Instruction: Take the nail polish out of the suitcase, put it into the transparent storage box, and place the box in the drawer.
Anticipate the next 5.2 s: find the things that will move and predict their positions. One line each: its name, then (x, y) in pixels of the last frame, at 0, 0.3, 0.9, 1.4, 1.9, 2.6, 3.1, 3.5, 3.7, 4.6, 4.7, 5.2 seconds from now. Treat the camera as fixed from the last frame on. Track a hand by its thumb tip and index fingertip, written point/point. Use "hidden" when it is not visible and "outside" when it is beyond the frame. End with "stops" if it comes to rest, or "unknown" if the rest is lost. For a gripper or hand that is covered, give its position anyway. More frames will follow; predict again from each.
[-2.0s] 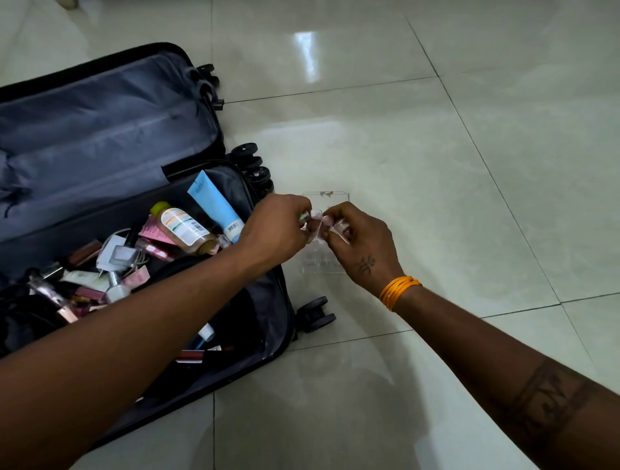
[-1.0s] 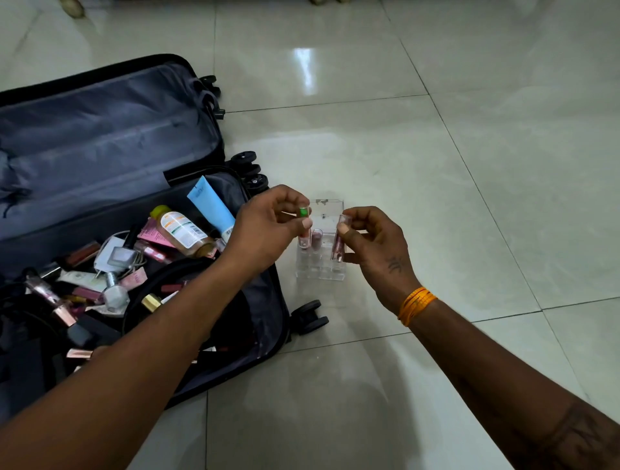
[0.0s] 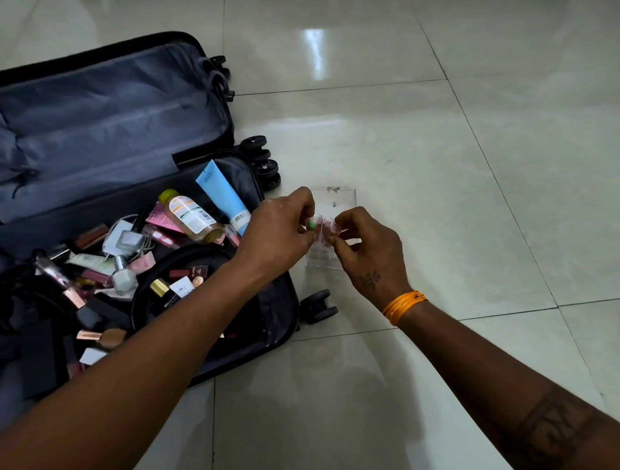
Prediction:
pale pink nail polish: (50, 269) (50, 269) hidden hidden hidden (25, 278) (28, 270) outside outside hidden hidden hidden
bright pink nail polish: (161, 236) (161, 236) (161, 236) (161, 236) (161, 236) (161, 236) (161, 236) (161, 236) (161, 236) (152, 232) (149, 225) (202, 241)
left hand: (313, 231)/(306, 218) (314, 232)/(312, 218) (181, 218)/(182, 211) (56, 246)/(57, 239) (30, 279)/(29, 273) (25, 271)/(24, 267) (53, 271)/(32, 262) (2, 282)/outside (3, 283)/(27, 281) (72, 260)/(71, 271) (71, 259)/(71, 271) (92, 253)/(89, 266)
right hand: (332, 226)/(340, 227) (329, 231)/(337, 227) (223, 218)/(216, 211) (87, 234)/(85, 224) (110, 276)/(106, 263) (70, 273)/(66, 259) (92, 252)/(86, 249) (98, 274)/(93, 272) (126, 271)/(121, 269) (144, 231)/(155, 221) (133, 225)/(149, 217) (188, 225)/(180, 231)

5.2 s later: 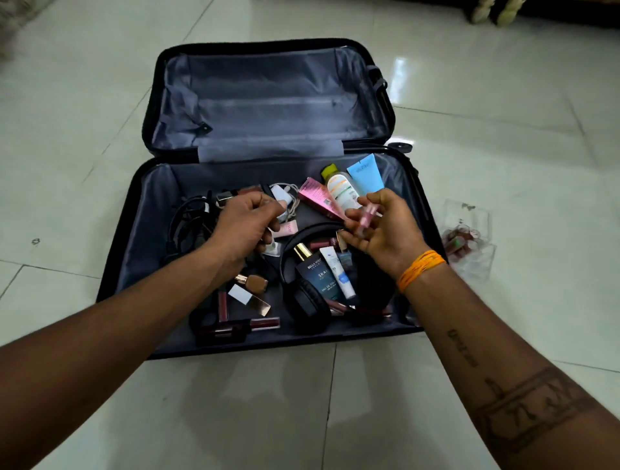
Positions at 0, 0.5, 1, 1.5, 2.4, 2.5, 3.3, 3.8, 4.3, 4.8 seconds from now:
pale pink nail polish: hidden hidden hidden hidden (434, 172) (466, 178) (476, 212) (470, 206) (487, 223) (479, 216)
bright pink nail polish: (366, 219) (424, 232) (431, 249) (434, 250) (479, 237) (508, 246) (510, 243) (485, 239) (493, 240) (501, 242)
red nail polish with green top: (374, 232) (374, 232) hidden hidden (464, 182) (492, 192) (502, 215) (500, 209) (521, 225) (532, 235)
left hand: (285, 203)/(280, 214) (334, 208)/(329, 218) (378, 227)/(378, 225) (366, 220)/(367, 219) (462, 201)/(462, 189) (484, 208)/(486, 196) (498, 230)/(497, 219) (495, 225)/(496, 213) (511, 243)/(510, 229) (486, 202)/(503, 208)
right hand: (364, 202)/(357, 205) (436, 192)/(412, 216) (455, 210)/(416, 225) (444, 231)/(420, 227) (489, 253)/(483, 239) (518, 257)/(512, 248) (505, 249)/(511, 237) (495, 240)/(497, 219) (518, 235)/(525, 218) (524, 237)/(535, 225)

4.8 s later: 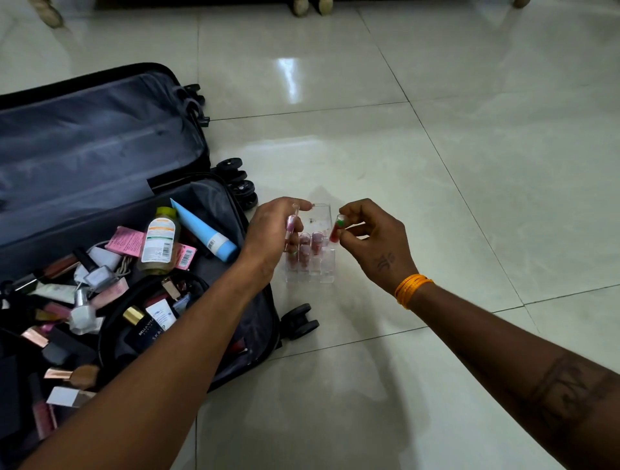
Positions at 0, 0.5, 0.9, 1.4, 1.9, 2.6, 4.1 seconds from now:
transparent storage box: (311, 252) (311, 252) (311, 252) (309, 249) (316, 249) (326, 243) (344, 247)
pale pink nail polish: (292, 223) (310, 217) hidden hidden hidden hidden hidden
red nail polish with green top: (338, 229) (328, 242) (330, 240) (322, 246) (340, 238) (340, 238) hidden
left hand: (292, 207)/(312, 208) (313, 216)/(317, 206) (311, 233)/(304, 217) (322, 270)/(299, 253) (313, 274)/(303, 246) (308, 277)/(307, 249) (300, 269)/(303, 251)
right hand: (338, 231)/(344, 217) (328, 230)/(332, 201) (329, 239)/(340, 222) (321, 252)/(327, 238) (349, 224)/(349, 216) (350, 223)/(348, 215) (352, 268)/(357, 209)

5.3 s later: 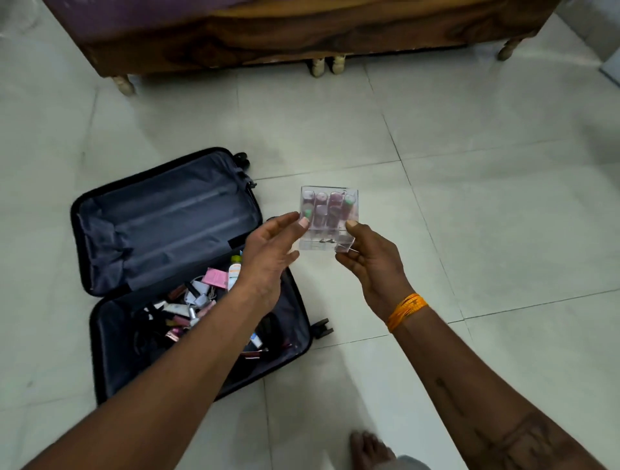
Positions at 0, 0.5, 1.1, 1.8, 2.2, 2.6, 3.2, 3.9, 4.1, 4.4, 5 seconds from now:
transparent storage box: (327, 218) outside hidden hidden hidden hidden hidden hidden hidden hidden hidden

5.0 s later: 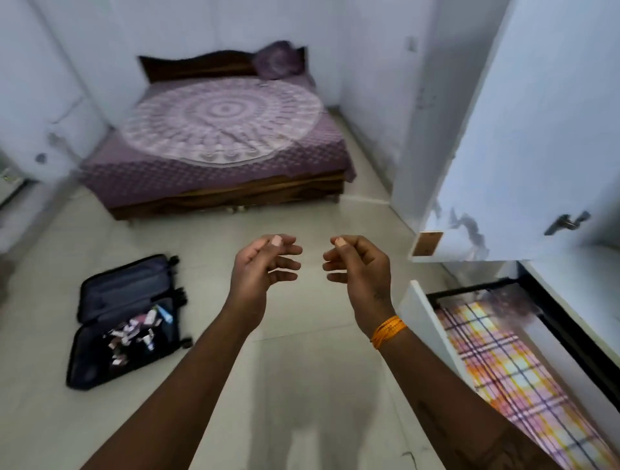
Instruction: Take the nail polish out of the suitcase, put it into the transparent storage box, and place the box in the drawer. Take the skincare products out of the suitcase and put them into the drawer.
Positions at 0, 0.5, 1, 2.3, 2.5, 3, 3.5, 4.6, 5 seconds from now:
pink Pond's cream box: hidden hidden (139, 319) (139, 319) (139, 319) (138, 317) (134, 317) (74, 253) (63, 209)
light blue skincare tube: (165, 314) (165, 314) (165, 314) (165, 314) (165, 314) (164, 313) (167, 315) (119, 262) (102, 214)
left hand: (277, 240)/(292, 242) outside outside (121, 320)/(123, 318) (132, 326)/(137, 325) (141, 313)/(135, 322) (139, 313)/(132, 322) (73, 251)/(82, 247) (62, 209)/(68, 205)
right hand: (341, 242)/(333, 244) (37, 288)/(34, 293) (1, 276)/(4, 283) (140, 310)/(138, 311) (147, 315)/(148, 315) (157, 314)/(158, 310) (160, 317)/(162, 315) (98, 254)/(104, 256) (78, 206)/(82, 204)

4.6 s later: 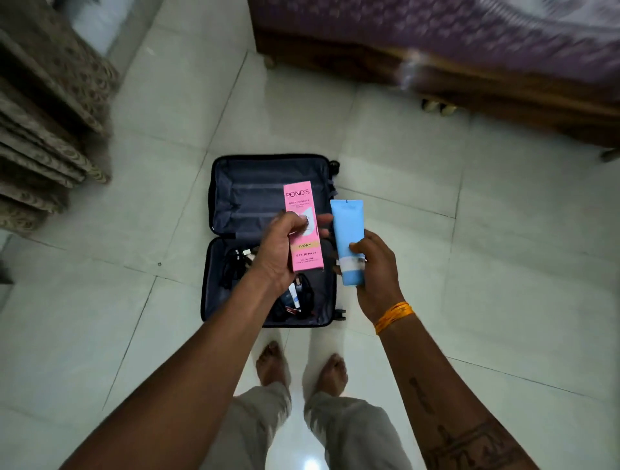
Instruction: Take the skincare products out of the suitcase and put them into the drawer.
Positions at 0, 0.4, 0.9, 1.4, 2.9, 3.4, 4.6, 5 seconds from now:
pink Pond's cream box: (303, 226) (451, 214) hidden hidden hidden hidden hidden hidden
light blue skincare tube: (349, 239) (487, 212) outside hidden hidden hidden hidden hidden
left hand: (303, 220)/(317, 212) (445, 219)/(446, 188) outside unknown
right hand: (349, 248)/(345, 239) (516, 237)/(512, 217) outside unknown

